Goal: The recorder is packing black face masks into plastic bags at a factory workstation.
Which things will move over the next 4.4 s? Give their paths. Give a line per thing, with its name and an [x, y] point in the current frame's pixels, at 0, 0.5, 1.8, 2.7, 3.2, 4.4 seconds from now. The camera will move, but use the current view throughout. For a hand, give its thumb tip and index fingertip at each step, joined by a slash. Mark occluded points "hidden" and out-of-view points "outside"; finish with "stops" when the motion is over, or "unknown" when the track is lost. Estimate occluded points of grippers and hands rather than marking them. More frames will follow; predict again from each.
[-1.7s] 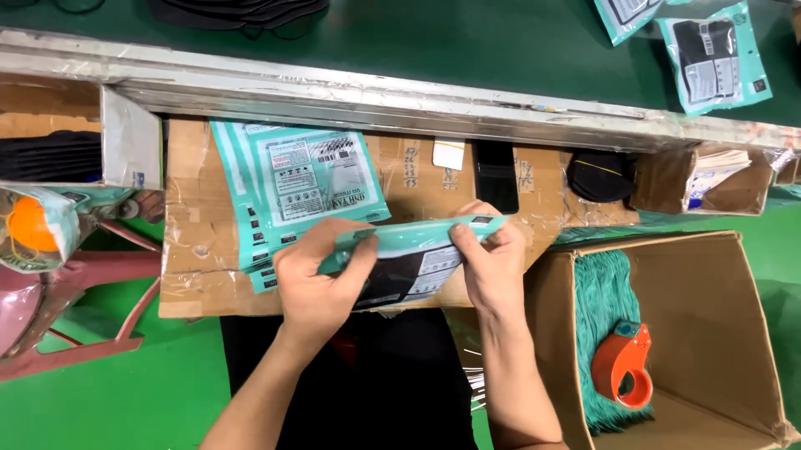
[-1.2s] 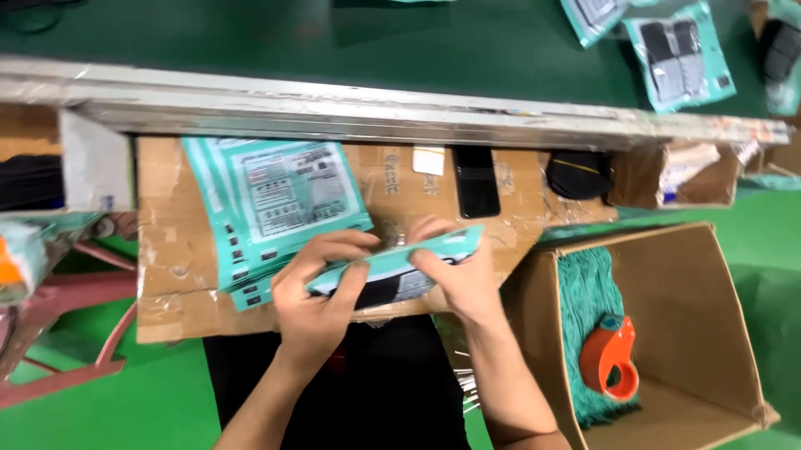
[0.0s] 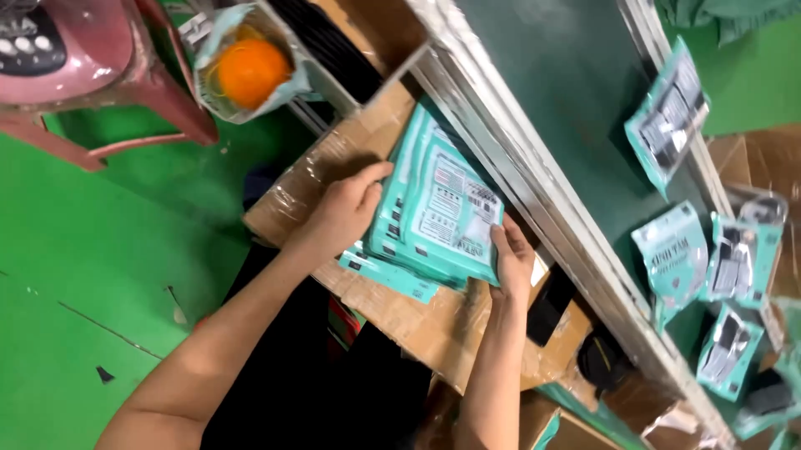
stack of black face masks: outside outside outside outside outside [609, 419]
right hand: [496, 227]/[496, 213] [483, 222]/[484, 206] [504, 238]/[504, 217] [493, 239]/[495, 220] [489, 254]/[488, 235] [509, 364]/[579, 340]

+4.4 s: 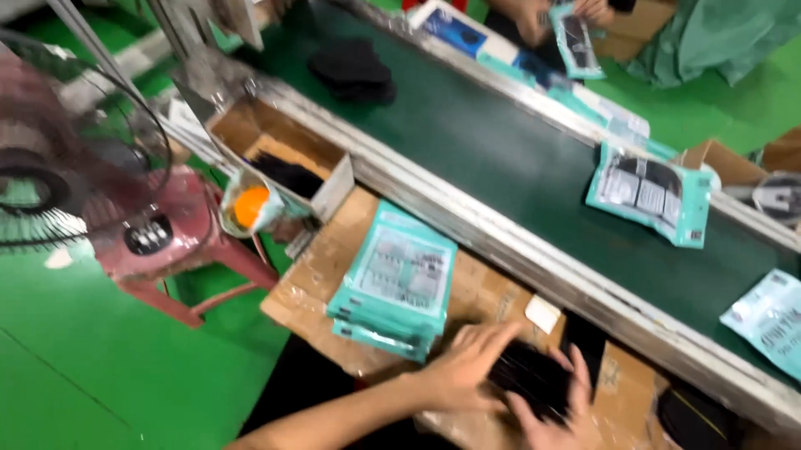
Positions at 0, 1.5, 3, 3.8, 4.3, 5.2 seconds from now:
stack of black face masks: [534, 378] [532, 356] [472, 341] [484, 317] [469, 346] [438, 404]
teal plastic mask bag: hidden [412, 260] [446, 280] [476, 306] [433, 367] [445, 391]
left hand: [506, 406]/[517, 327] [480, 361]/[491, 319] [447, 343]/[446, 328] outside/[438, 431] [494, 386]/[511, 369] [444, 341]/[447, 339]
right hand: [510, 395]/[574, 350] [565, 402]/[579, 385] [481, 337]/[499, 326] [511, 376]/[520, 357] [477, 419]/[483, 410] [516, 376]/[520, 382]

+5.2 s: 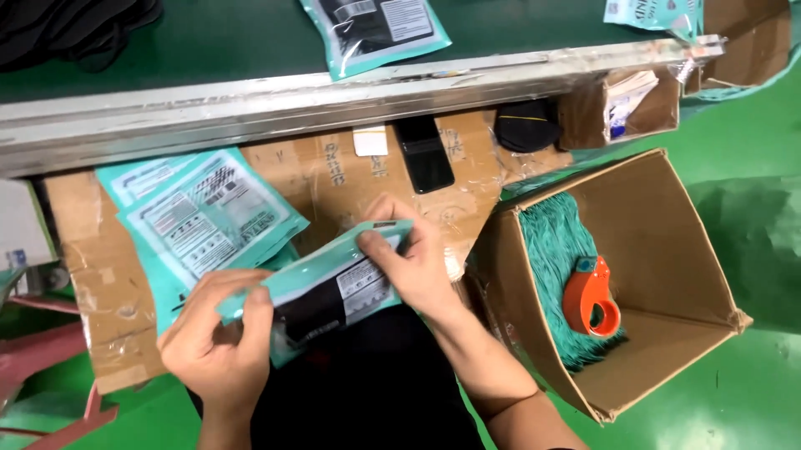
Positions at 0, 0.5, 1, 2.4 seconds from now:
stack of black face masks: [328, 304] [371, 179] outside outside
teal plastic mask bag: [323, 290] [388, 158] outside outside
large cardboard box with teal edging: [748, 44] [748, 44] [693, 32] [666, 64]
left hand: [258, 284]/[257, 281] [313, 240]/[271, 187] [525, 100]/[547, 35] [519, 86]/[536, 28]
right hand: [358, 241]/[366, 243] [466, 136]/[475, 131] [656, 80]/[673, 89] [658, 129]/[650, 139]

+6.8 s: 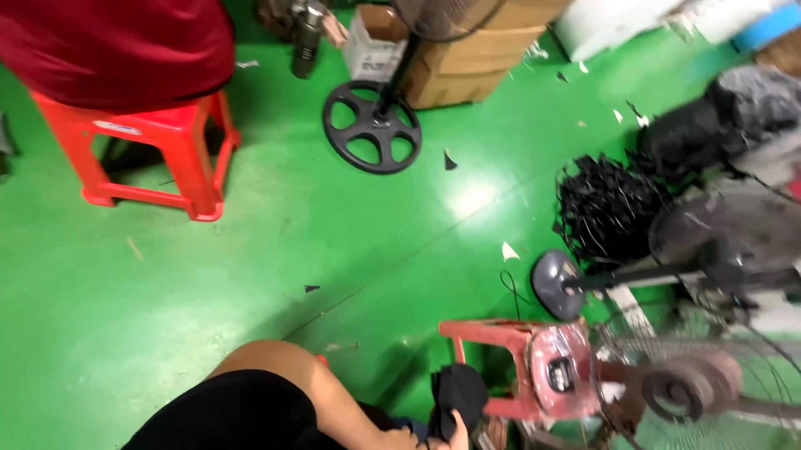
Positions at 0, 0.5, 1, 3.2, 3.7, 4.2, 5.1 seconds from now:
stack of black face masks: hidden hidden [449, 389] [478, 435] outside outside outside

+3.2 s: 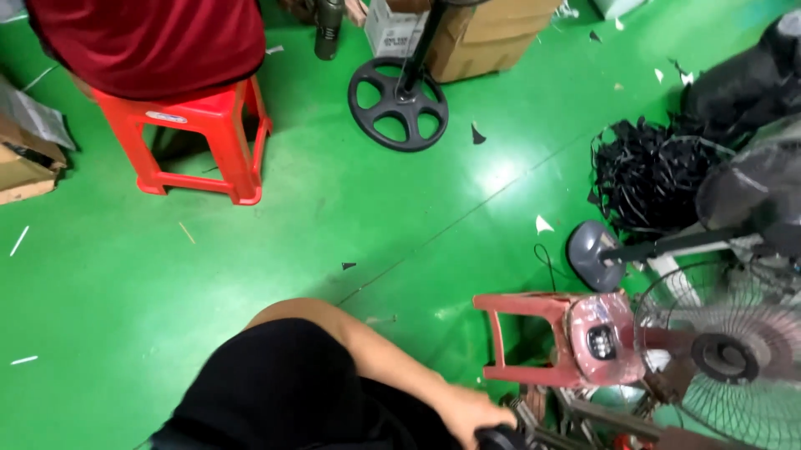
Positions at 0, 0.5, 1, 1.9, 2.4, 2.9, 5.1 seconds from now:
stack of black face masks: [501, 439] outside outside outside outside outside hidden
left hand: outside/[513, 431] outside/[514, 446] outside outside outside outside outside

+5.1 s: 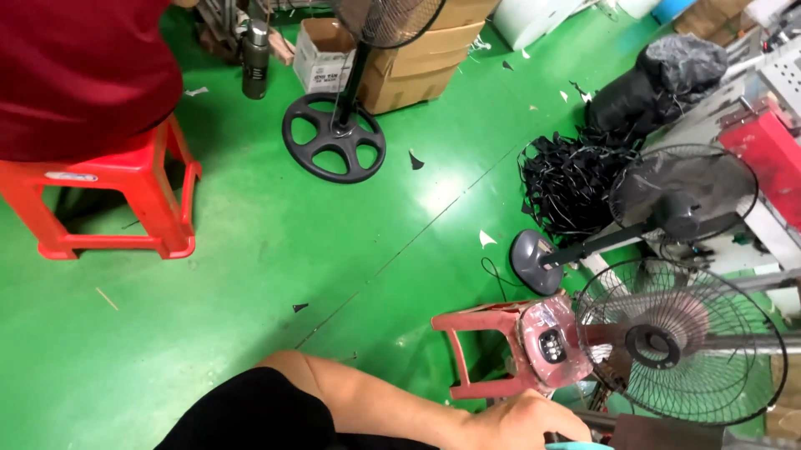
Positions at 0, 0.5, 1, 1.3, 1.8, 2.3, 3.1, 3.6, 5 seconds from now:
teal plastic mask bag: [578, 445] [534, 447] outside outside outside outside outside outside hidden
left hand: outside/[581, 449] outside outside outside outside outside outside outside unknown

